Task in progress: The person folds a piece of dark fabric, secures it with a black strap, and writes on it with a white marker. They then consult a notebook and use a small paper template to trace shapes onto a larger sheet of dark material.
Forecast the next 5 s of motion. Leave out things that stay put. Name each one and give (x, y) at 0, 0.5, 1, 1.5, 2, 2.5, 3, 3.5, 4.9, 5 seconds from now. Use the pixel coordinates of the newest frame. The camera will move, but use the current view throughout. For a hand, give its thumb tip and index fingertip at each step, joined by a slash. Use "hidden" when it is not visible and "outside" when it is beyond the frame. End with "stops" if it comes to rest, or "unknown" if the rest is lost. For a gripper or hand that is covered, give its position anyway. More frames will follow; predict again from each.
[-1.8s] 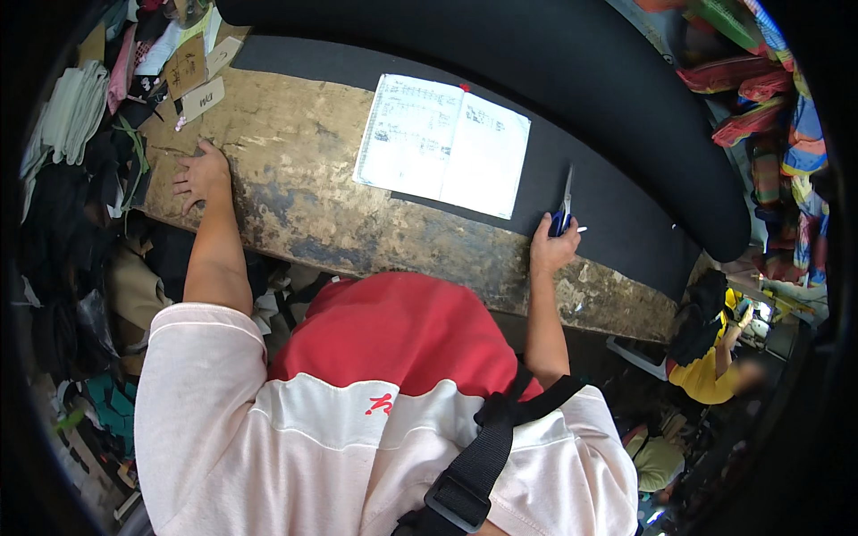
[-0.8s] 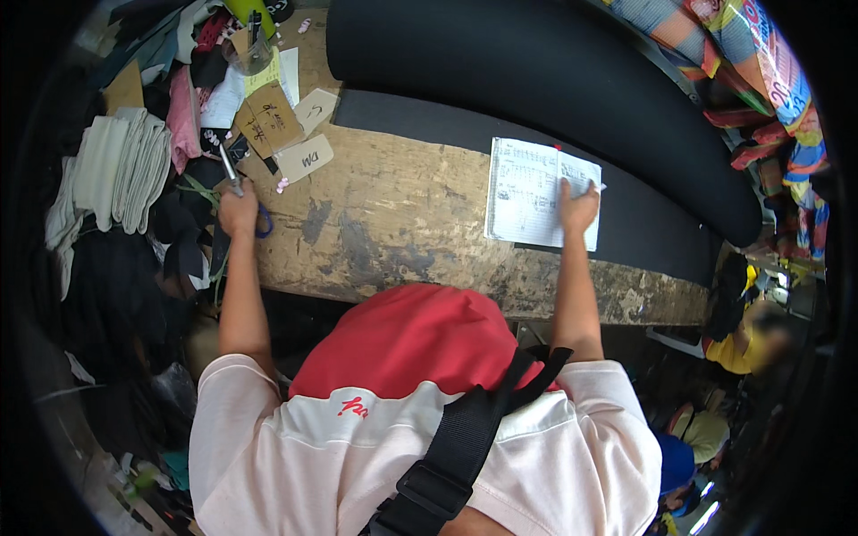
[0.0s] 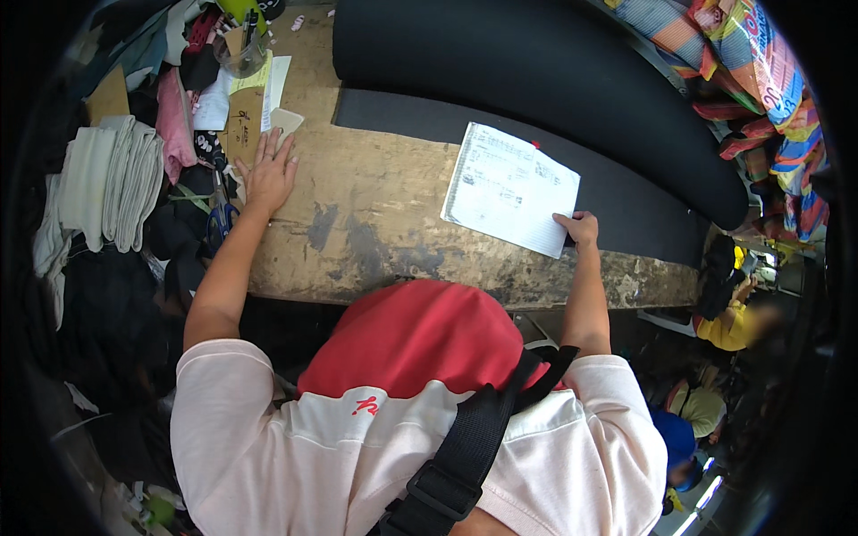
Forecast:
red-covered notebook: (512, 189) (452, 174) (496, 164) (512, 183) (510, 191) (432, 225) (420, 159) (353, 152) (295, 56) (295, 56)
white marking pencil: hidden hidden hidden hidden hidden (472, 194) (458, 187) (445, 182) (451, 138) (446, 129)
left hand: (297, 161)/(290, 134) (395, 168)/(367, 144) (384, 153)/(398, 134) (359, 170)/(382, 145) (301, 208)/(355, 155) (387, 213)/(380, 199) (332, 145)/(361, 113) (314, 124)/(319, 120) (397, 108)/(396, 97) (428, 131)/(434, 115)
right hand: (557, 217)/(573, 218) (516, 187)/(522, 171) (591, 158)/(592, 129) (604, 154)/(600, 128) (599, 157)/(598, 133) (453, 212)/(460, 200) (516, 128)/(520, 108) (428, 196)/(429, 193) (459, 153)/(467, 117) (456, 144)/(465, 98)

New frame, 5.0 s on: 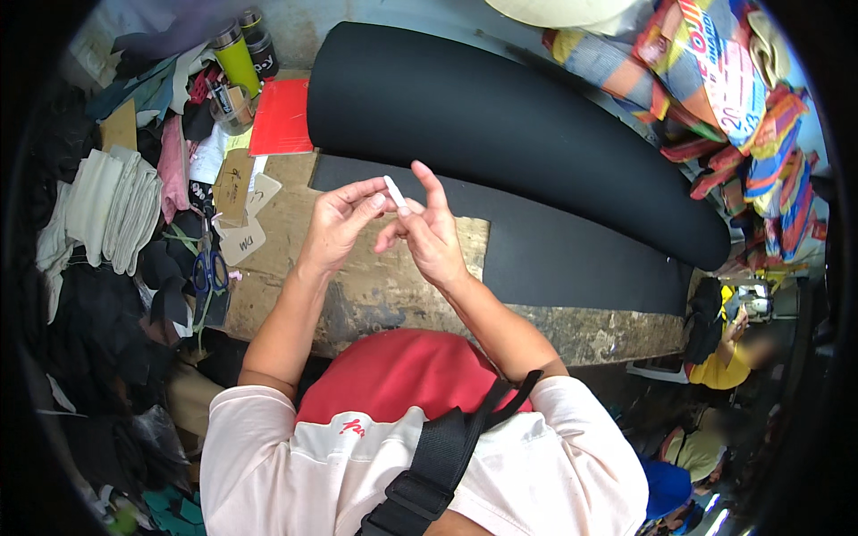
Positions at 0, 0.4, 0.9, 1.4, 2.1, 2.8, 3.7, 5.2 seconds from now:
white marking pencil: (397, 196) (424, 233) (485, 286) (511, 303) (515, 308) (522, 298) (504, 286) (526, 287)
left hand: (378, 197)/(387, 183) (417, 235)/(420, 217) (466, 289)/(477, 262) (496, 302)/(509, 272) (485, 304)/(503, 285) (494, 296)/(499, 274) (492, 282)/(495, 286) (503, 270)/(507, 269)
right hand: (404, 209)/(417, 166) (421, 249)/(427, 203) (497, 303)/(479, 288) (516, 325)/(515, 299) (514, 314)/(517, 302) (524, 309)/(533, 301) (518, 299)/(530, 303) (536, 285)/(528, 253)

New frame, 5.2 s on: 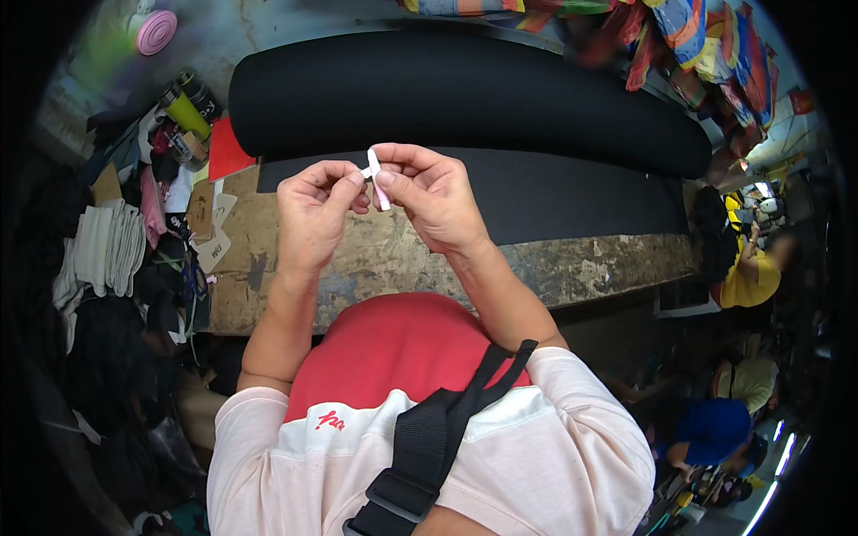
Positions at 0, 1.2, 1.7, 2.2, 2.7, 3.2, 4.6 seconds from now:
white marking pencil: (378, 180) (397, 179) (408, 182) (404, 178) (383, 177) (378, 175) (386, 166)
pink-white paper strip: (366, 173) (367, 176) (367, 174) (354, 175) (385, 197) (359, 195) (363, 180)
left hand: (355, 173)/(362, 173) (343, 181)/(346, 183) (333, 180)/(337, 180) (317, 180)/(322, 180) (369, 186)/(370, 157) (372, 187)/(371, 156) (364, 177)/(368, 159)
right hand: (382, 172)/(371, 151) (407, 155)/(379, 152) (405, 160)/(391, 150) (406, 173)/(395, 147) (394, 179)/(393, 153) (395, 182)/(392, 166) (392, 180)/(387, 167)

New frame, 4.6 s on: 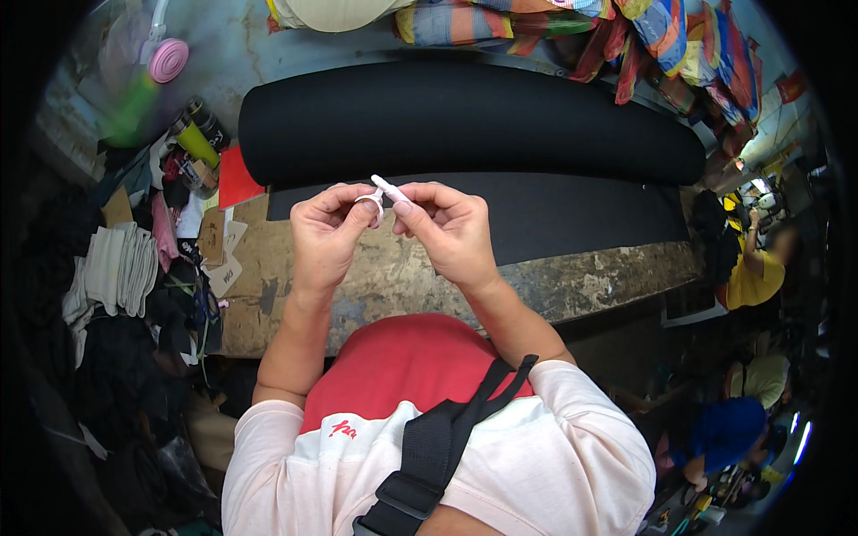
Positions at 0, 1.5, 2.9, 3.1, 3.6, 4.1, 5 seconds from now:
white marking pencil: (391, 192) (396, 197) (397, 194) (401, 186) (399, 193) (396, 189) (410, 192)
pink-white paper strip: (371, 205) (364, 218) (375, 227) (371, 230) (370, 226) (370, 219) (379, 231)
left hand: (372, 203)/(375, 186) (378, 194)/(389, 180) (391, 189)/(395, 173) (389, 189)/(396, 173) (382, 181)/(394, 172) (378, 178)/(386, 169) (384, 192)/(392, 177)
right hand: (398, 205)/(393, 193) (411, 190)/(391, 205) (397, 201)/(399, 185) (409, 197)/(399, 190) (410, 192)/(391, 194) (395, 207)/(400, 184) (427, 183)/(407, 207)

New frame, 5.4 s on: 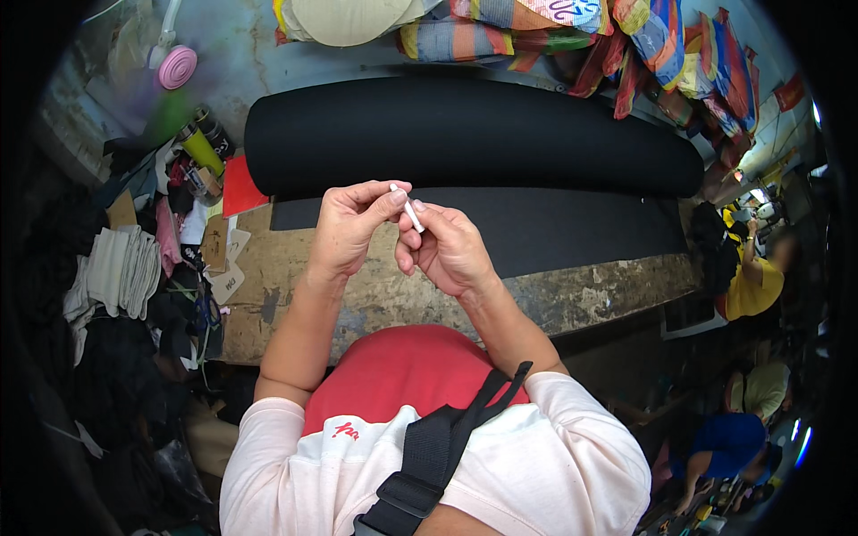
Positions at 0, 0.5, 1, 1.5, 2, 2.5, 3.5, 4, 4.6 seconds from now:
white marking pencil: (408, 209) (412, 210) (413, 215) (409, 210) (430, 212) (437, 284) hidden hidden hidden
pink-white paper strip: (378, 235) (374, 225) (370, 214) (386, 240) (353, 293) hidden hidden hidden hidden
left hand: (393, 195)/(403, 183) (397, 203)/(404, 194) (401, 202)/(412, 194) (397, 208)/(405, 208) (351, 253)/(357, 266) (225, 246)/(205, 238) (149, 350)/(154, 360) (176, 365)/(178, 373) (170, 364)/(243, 363)
right hand: (418, 201)/(400, 221) (422, 201)/(407, 213) (420, 202)/(407, 222) (414, 217)/(401, 198) (429, 219)/(426, 208) (430, 285)/(430, 277) (461, 461)/(466, 461) (477, 440)/(483, 442) (520, 425)/(527, 429)

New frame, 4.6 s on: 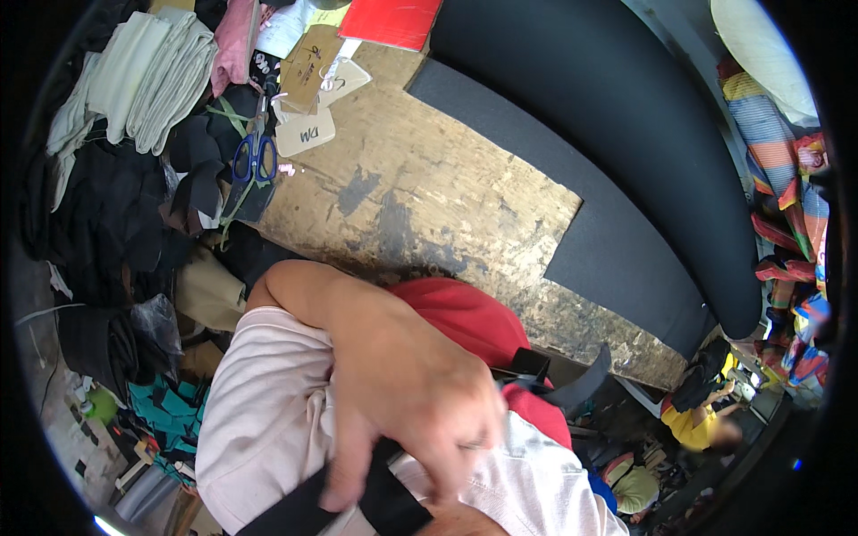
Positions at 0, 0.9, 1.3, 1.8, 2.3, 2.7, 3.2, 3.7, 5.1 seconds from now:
white marking pencil: hidden hidden (595, 274) (588, 272) (595, 265) (596, 266) (595, 280) (574, 277) (596, 230)
small pale card template marked DM: (304, 131) (351, 141) (580, 258) (572, 271) (548, 246) (373, 146) (314, 139) stops
long cardboard template marked 9-10: (310, 67) (310, 67) (310, 67) (310, 67) (310, 67) (310, 67) (312, 69) (552, 303) (573, 241)
left hand: (313, 510)/(431, 491) (342, 150)/(355, 133) (555, 283)/(569, 279) (545, 292)/(562, 279) (520, 261)/(531, 247) (371, 147)/(367, 135) (301, 89)/(289, 93) (528, 251)/(541, 252) (555, 235)/(555, 215)
right hand: (505, 408)/(506, 412) (575, 335)/(572, 340) (582, 272)/(588, 256) (579, 277)/(588, 259) (581, 273)/(592, 265) (583, 274)/(593, 265) (589, 271)/(601, 268) (589, 280)/(571, 262) (596, 233)/(597, 221)

